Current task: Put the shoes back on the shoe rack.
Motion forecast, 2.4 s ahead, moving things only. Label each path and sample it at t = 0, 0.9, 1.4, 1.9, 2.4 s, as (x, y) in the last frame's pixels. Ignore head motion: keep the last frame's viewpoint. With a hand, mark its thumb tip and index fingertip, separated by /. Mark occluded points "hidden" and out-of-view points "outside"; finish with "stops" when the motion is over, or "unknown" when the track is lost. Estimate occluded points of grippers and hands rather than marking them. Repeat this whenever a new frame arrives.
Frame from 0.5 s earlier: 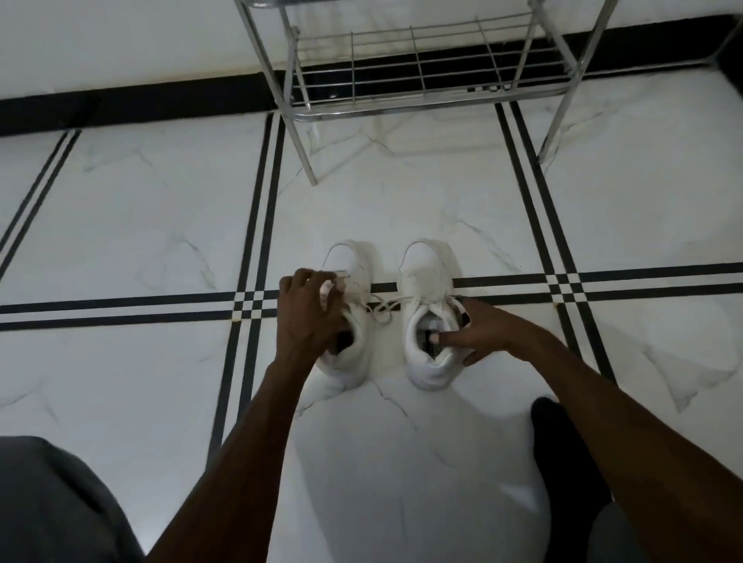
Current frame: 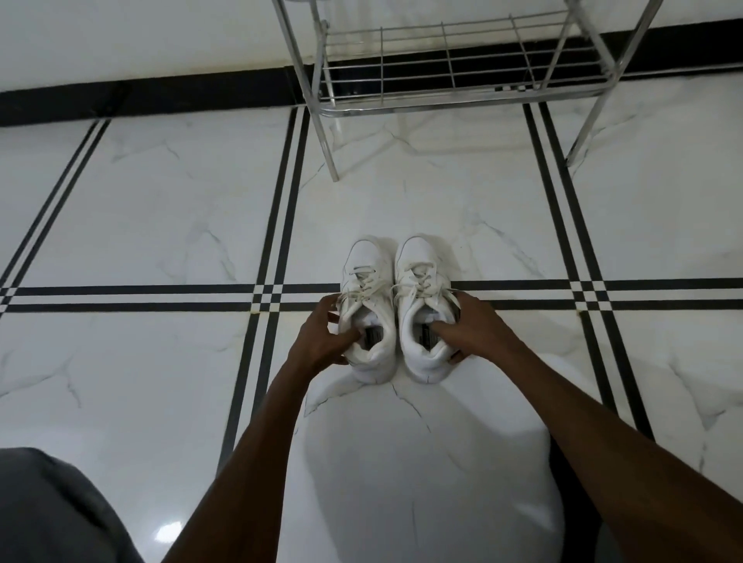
white sneaker: (367, 309) (400, 178) outside outside outside
white sneaker: (424, 308) (476, 177) outside outside outside
left hand: (362, 333)/(346, 297) (399, 218)/(363, 180) outside outside outside
right hand: (432, 320)/(436, 306) (505, 204)/(499, 183) outside outside outside

